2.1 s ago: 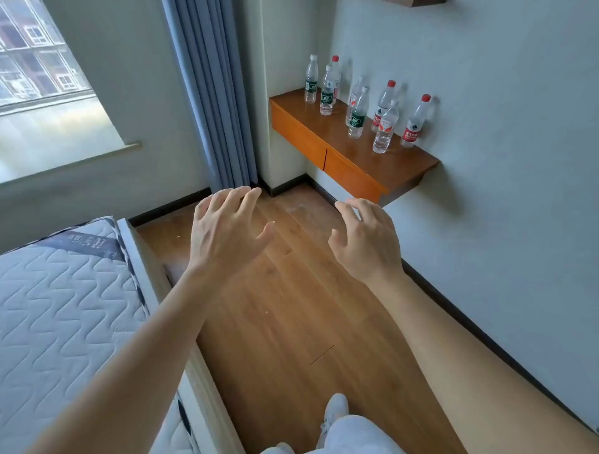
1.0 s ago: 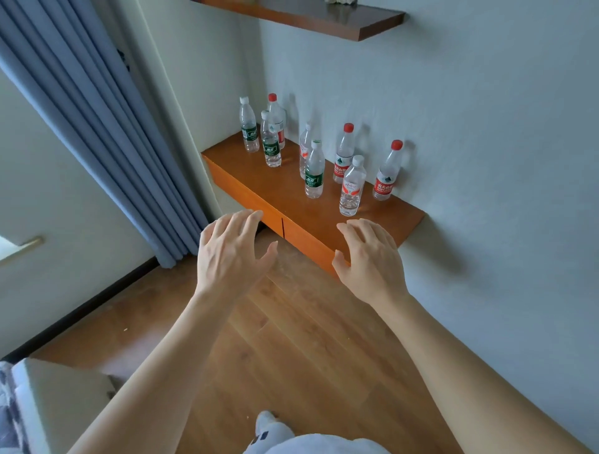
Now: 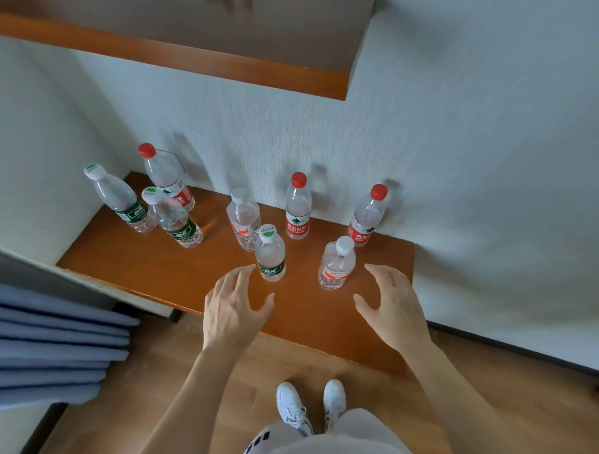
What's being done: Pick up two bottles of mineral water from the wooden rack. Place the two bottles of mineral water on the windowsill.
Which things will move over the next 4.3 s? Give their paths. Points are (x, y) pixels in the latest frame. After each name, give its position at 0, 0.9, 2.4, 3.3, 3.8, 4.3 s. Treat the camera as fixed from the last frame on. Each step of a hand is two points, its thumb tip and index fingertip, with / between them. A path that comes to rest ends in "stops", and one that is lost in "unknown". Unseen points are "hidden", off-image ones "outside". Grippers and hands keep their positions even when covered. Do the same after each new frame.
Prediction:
green-label water bottle: (271, 256) (272, 250) outside outside hidden hidden
white-capped red-label water bottle: (337, 264) (337, 259) (150, 435) outside outside hidden
left hand: (272, 295)/(251, 267) (294, 255)/(266, 231) outside unknown
right hand: (353, 298)/(365, 269) (317, 264)/(332, 253) outside/(113, 419) outside outside unknown

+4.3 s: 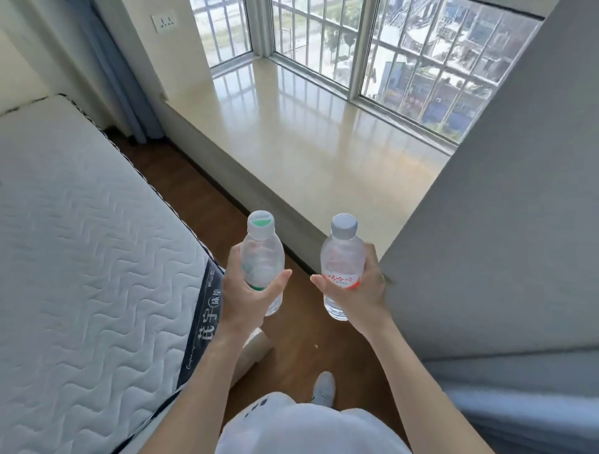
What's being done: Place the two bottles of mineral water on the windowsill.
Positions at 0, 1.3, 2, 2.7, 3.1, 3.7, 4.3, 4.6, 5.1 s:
green-label water bottle: (263, 264) (148, 25) outside outside outside outside (207, 20) (212, 31) (218, 50)
white-capped red-label water bottle: (342, 267) (204, 65) outside outside outside outside (224, 42) (227, 51) (236, 69)
left hand: (289, 271)/(256, 242) (189, 103)/(162, 91) (118, 41)/(98, 36) (96, 14)/outside (118, 1)/outside (190, 28)/(190, 20) (226, 71)/(224, 62) (230, 75)/(231, 69) (228, 91)/(231, 85)
right hand: (311, 276)/(346, 242) (207, 108)/(219, 95) (138, 42)/(146, 28) (115, 19)/(126, 12) (136, 13)/(149, 6) (200, 36)/(212, 33) (227, 68)/(239, 71) (230, 75)/(243, 76) (236, 95)/(246, 93)

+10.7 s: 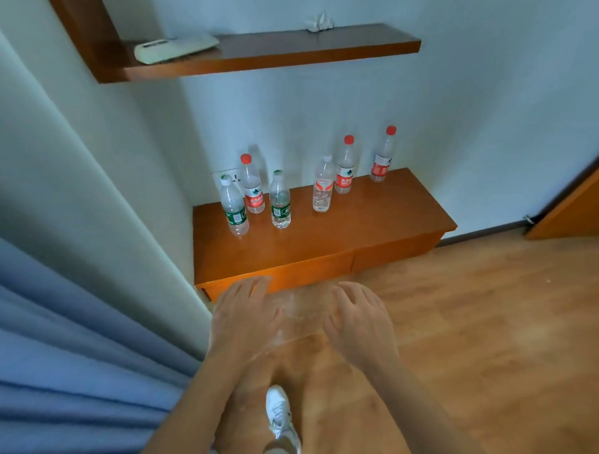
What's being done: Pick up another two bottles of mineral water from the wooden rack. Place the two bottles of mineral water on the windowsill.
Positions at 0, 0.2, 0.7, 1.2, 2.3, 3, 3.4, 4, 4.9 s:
green-label water bottle: (234, 207) (234, 207) (234, 207) (231, 205) (231, 168) (184, 181) (176, 280) outside hidden
green-label water bottle: (280, 201) (280, 201) (280, 201) (278, 199) (269, 157) (225, 167) (198, 235) outside hidden
left hand: (285, 305)/(269, 283) (272, 272)/(258, 251) (241, 229)/(228, 219) (244, 209)/(218, 200) (249, 164)/(224, 153) (207, 167)/(183, 173) (196, 254)/(157, 267) outside unknown
right hand: (332, 321)/(334, 302) (310, 282)/(313, 263) (287, 222)/(292, 212) (268, 209)/(286, 189) (252, 162)/(265, 149) (214, 182)/(216, 154) (201, 255)/(185, 237) outside unknown

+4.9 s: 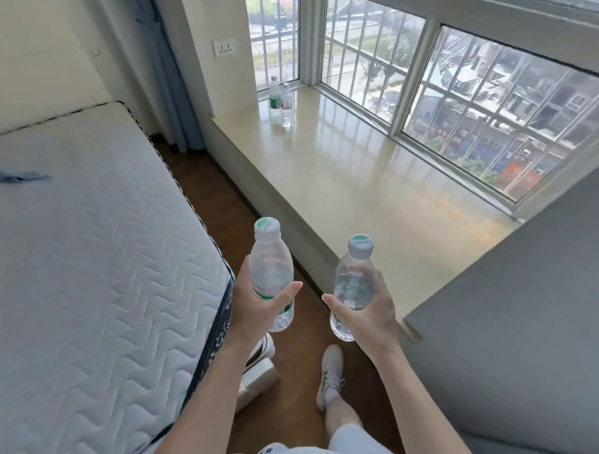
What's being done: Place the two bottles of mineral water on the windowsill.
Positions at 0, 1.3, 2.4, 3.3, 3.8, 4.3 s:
green-label water bottle: (272, 275) (188, 99) (189, 33) (245, 61) (257, 91) (256, 103)
green-label water bottle: (353, 287) (229, 85) (215, 34) (260, 59) (269, 96) (268, 105)
left hand: (303, 284)/(272, 253) (204, 96)/(182, 96) (200, 40)/(189, 26) (247, 65)/(251, 66) (257, 98)/(261, 92) (257, 107)/(260, 106)
right hand: (323, 299)/(347, 273) (222, 108)/(231, 97) (209, 50)/(219, 47) (254, 69)/(267, 74) (262, 104)/(274, 105) (262, 111)/(274, 115)

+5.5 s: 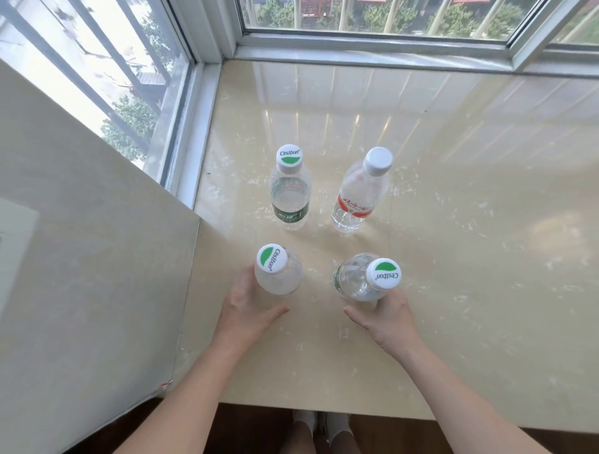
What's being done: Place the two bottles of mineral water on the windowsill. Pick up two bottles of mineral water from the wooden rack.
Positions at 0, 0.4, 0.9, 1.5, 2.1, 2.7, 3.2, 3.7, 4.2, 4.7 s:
left hand: (287, 309)/(269, 272) (236, 311)/(208, 248) unknown
right hand: (345, 311)/(357, 277) (427, 281)/(416, 234) outside unknown

